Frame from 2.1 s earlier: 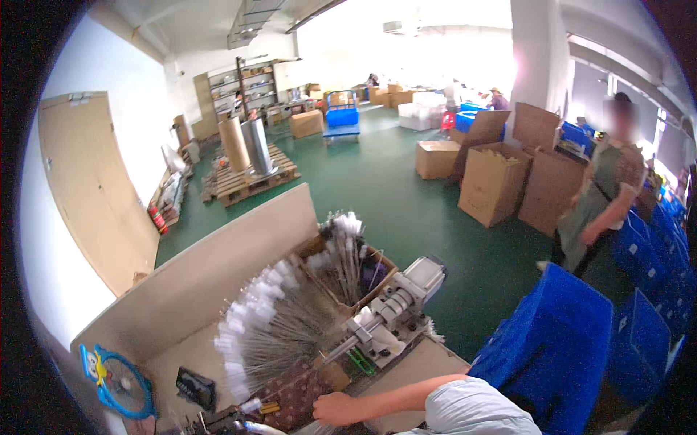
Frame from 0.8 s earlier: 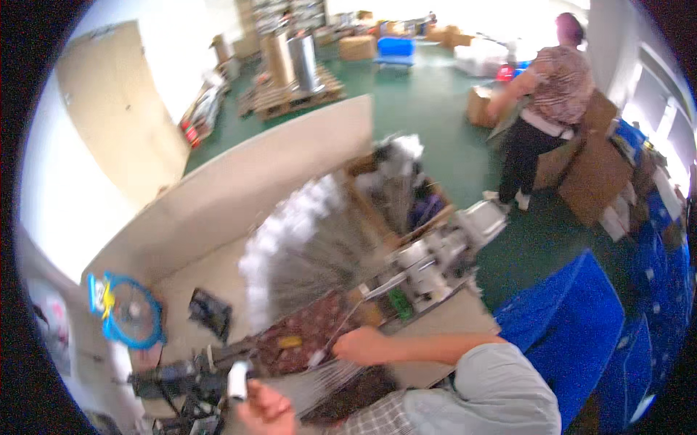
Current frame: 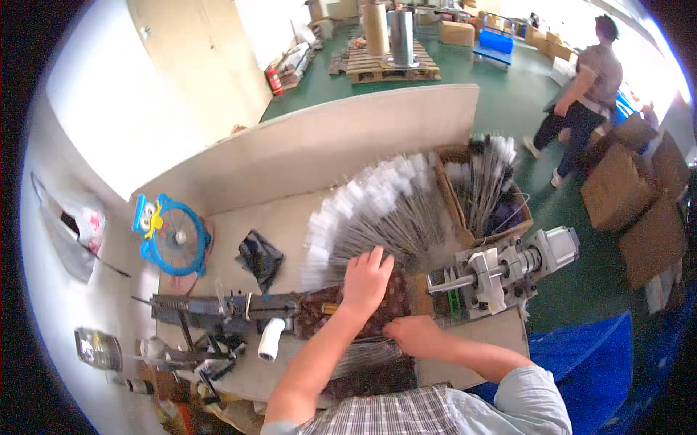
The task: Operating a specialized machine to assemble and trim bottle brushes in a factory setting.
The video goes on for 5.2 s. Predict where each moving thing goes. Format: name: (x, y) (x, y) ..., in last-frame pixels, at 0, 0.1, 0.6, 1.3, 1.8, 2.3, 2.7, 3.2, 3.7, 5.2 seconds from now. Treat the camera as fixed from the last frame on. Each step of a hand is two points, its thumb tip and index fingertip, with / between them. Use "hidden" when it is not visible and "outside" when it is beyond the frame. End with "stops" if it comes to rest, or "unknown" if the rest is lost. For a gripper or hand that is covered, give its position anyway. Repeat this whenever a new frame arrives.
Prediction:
white clamp lever handle: (271, 339) (271, 339) (271, 339) (271, 339) (271, 339) (271, 339) (271, 339) (271, 339) (285, 339) (310, 325)
wire stem of a white bottle brush: hidden hidden hidden (385, 338) (373, 298) (367, 298) (371, 303) (368, 301) (373, 300) (365, 293)
left hand: (382, 269)/(385, 263) (387, 289)/(396, 277) (372, 336)/(377, 331) (375, 358)/(378, 352) (388, 296)/(407, 283) (390, 291)/(400, 293) (364, 306)/(375, 306) (286, 344)/(296, 343) (268, 329)/(291, 326) (230, 352)/(236, 365)
right hand: (396, 336)/(393, 333) (400, 335)/(397, 330) (396, 331)/(393, 326) (427, 332)/(421, 325) (449, 279)/(442, 271) (431, 292)/(425, 283) (403, 307)/(401, 305) (308, 316)/(311, 313) (316, 308)/(317, 305) (341, 326)/(337, 305)

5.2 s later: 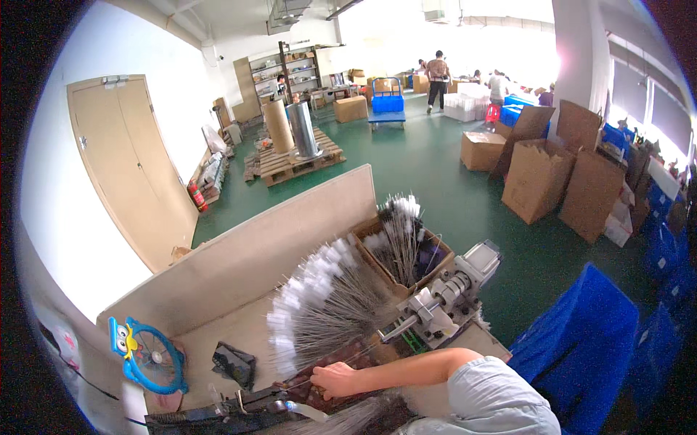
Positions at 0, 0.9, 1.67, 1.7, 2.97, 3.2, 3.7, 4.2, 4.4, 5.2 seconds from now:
small brass comb tool: (319, 389) (341, 359) (331, 362) (325, 363) (300, 385) stops
small tuft of white bristles: hidden (318, 368) (291, 384) (290, 385) (282, 388) stops
left hand: outside (320, 378)/(324, 377) (309, 386)/(313, 386) (304, 389)/(308, 388) (301, 389)/(302, 385) (304, 389)/(303, 386) (296, 390)/(300, 386) (306, 388)/(304, 387) stops
right hand: (329, 399)/(318, 382) (347, 358)/(341, 350) (337, 361)/(331, 354) (332, 362)/(325, 354) (311, 389)/(300, 380) (318, 387)/(305, 380) (316, 388)/(300, 379) (319, 386)/(305, 377) (313, 389)/(297, 378) (313, 388)/(300, 379)

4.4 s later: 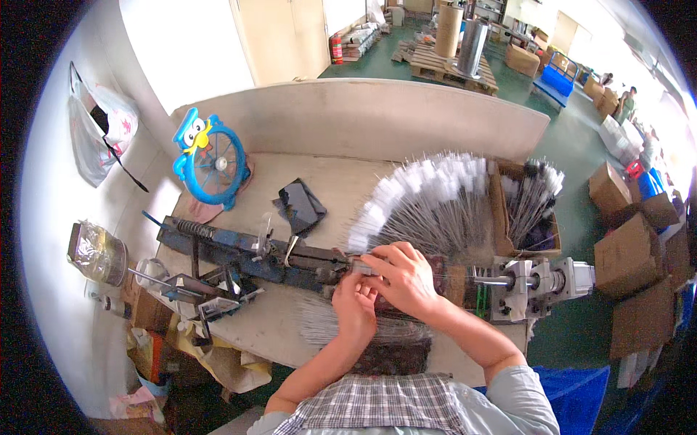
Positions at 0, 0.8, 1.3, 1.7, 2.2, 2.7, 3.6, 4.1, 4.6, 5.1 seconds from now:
white clamp lever handle: (368, 286) (368, 286) (368, 286) (368, 286) (368, 286) (368, 286) (368, 286) (368, 286) (368, 286) (354, 298)
wire stem of a white bottle brush: hidden hidden hidden hidden hidden hidden (470, 255) (415, 252) (409, 270) (412, 274)
small tuft of white bristles: (362, 268) (363, 265) (366, 266) (380, 265) (380, 265) (380, 265) (380, 265) (372, 262) hidden hidden
left hand: (357, 273)/(360, 272) (361, 274)/(361, 269) (339, 270)/(361, 265) (329, 271)/(361, 267) (239, 315)/(245, 315) (211, 325)/(223, 325) (378, 335)/(386, 356) (447, 264)/(444, 261) (346, 312)/(347, 307) (354, 291)/(347, 306)
right hand: (374, 280)/(369, 259) (376, 279)/(372, 262) (390, 278)/(391, 263) (400, 283)/(402, 278) (444, 322)/(446, 313) (436, 324)/(445, 315) (512, 279)/(508, 269) (473, 262)/(471, 256) (370, 278)/(373, 273) (353, 271)/(361, 269)

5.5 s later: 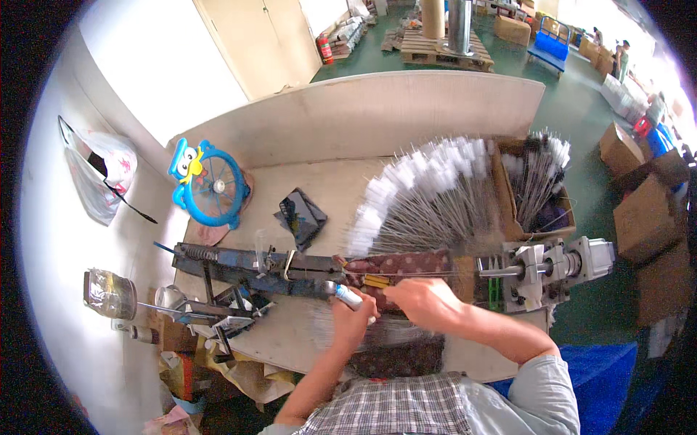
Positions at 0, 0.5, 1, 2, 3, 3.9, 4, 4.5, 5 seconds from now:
small brass comb tool: (376, 281) (382, 293) (386, 301) (387, 270) hidden (365, 274) (364, 274) hidden hidden
small tuft of white bristles: hidden hidden (259, 311) (360, 272) (354, 272) stops
left hand: (369, 298)/(364, 294) (262, 314)/(274, 316) (267, 312)/(272, 315) (360, 279)/(366, 279) (359, 279)/(362, 274) (367, 279)/(365, 277) (367, 278)/(365, 278) (362, 278)/(364, 276) (357, 275)/(360, 280)
right hand: (401, 303)/(390, 295) (398, 295)/(387, 290) (406, 300)/(392, 289) (402, 273)/(401, 261) (371, 285)/(365, 270) (385, 286)/(380, 271) (384, 286)/(378, 272) (377, 285)/(374, 269) (371, 284)/(366, 271)

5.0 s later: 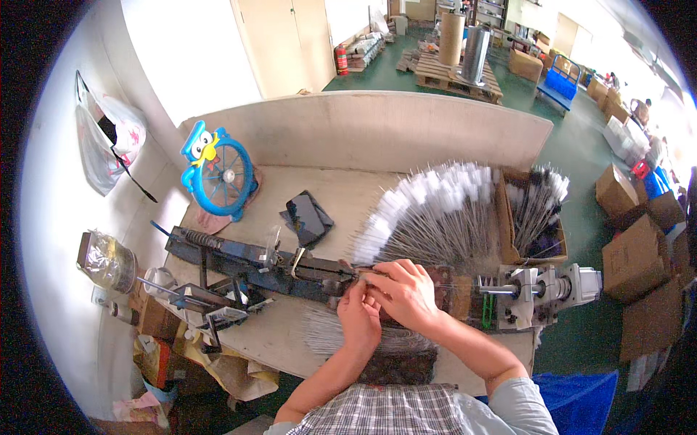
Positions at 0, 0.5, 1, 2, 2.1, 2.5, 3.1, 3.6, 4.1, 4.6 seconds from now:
small brass comb tool: hidden hidden (370, 281) (378, 294) stops
bristle dispenser lever with taped counterweight: (173, 293) (173, 293) (173, 293) (179, 267) (184, 271) (175, 292) stops
wire stem of a white bottle brush: hidden hidden hidden hidden hidden hidden hidden hidden (427, 315) (424, 288)
small tuft of white bristles: (363, 276) (367, 276) (375, 282) (388, 287) (388, 287) (388, 287) (388, 287) (383, 283) hidden hidden
left hand: (361, 281)/(363, 286) (368, 283)/(368, 281) (332, 280)/(366, 276) (187, 324)/(196, 324) (207, 322)/(217, 325) (317, 308)/(324, 301) (364, 318)/(386, 329) (444, 289)/(445, 286) (416, 298)/(422, 286) (374, 328)/(372, 319)
right hand: (375, 290)/(372, 276) (383, 292)/(381, 277) (403, 295)/(400, 289) (404, 337)/(407, 331) (408, 335)/(412, 331) (414, 337)/(420, 334) (421, 340)/(417, 333) (444, 342)/(438, 331) (463, 321)/(461, 315) (484, 273)/(483, 271)

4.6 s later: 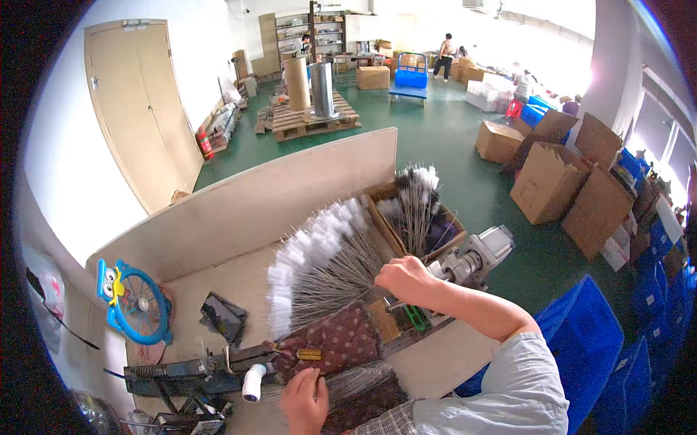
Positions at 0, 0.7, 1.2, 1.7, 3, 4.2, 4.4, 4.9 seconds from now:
small brass comb tool: (309, 355) (309, 355) (309, 355) hidden (333, 361) (327, 325) (328, 335) (300, 342)
white clamp lever handle: (254, 383) (254, 383) (254, 383) (297, 371) (284, 373) (284, 373) (284, 373) hidden
wire stem of a white bottle brush: (346, 328) (353, 336) (332, 329) (334, 327) (328, 332) stops
small tuft of white bristles: hidden hidden hidden hidden (231, 410) (319, 332) (292, 343) (291, 346)
left hand: (322, 382)/(316, 376) (320, 390)/(314, 381) (293, 387)/(298, 383) (300, 365)/(301, 375) (233, 412)/(237, 413) (321, 339)/(327, 341) (300, 348)/(305, 348) (290, 352)/(303, 353)
right hand: (390, 289)/(389, 287) (379, 316)/(374, 313) (292, 346)/(290, 342) (294, 347)/(290, 345) (337, 362)/(336, 353) (334, 325)/(327, 323) (335, 331)/(329, 324) (300, 342)/(297, 335)

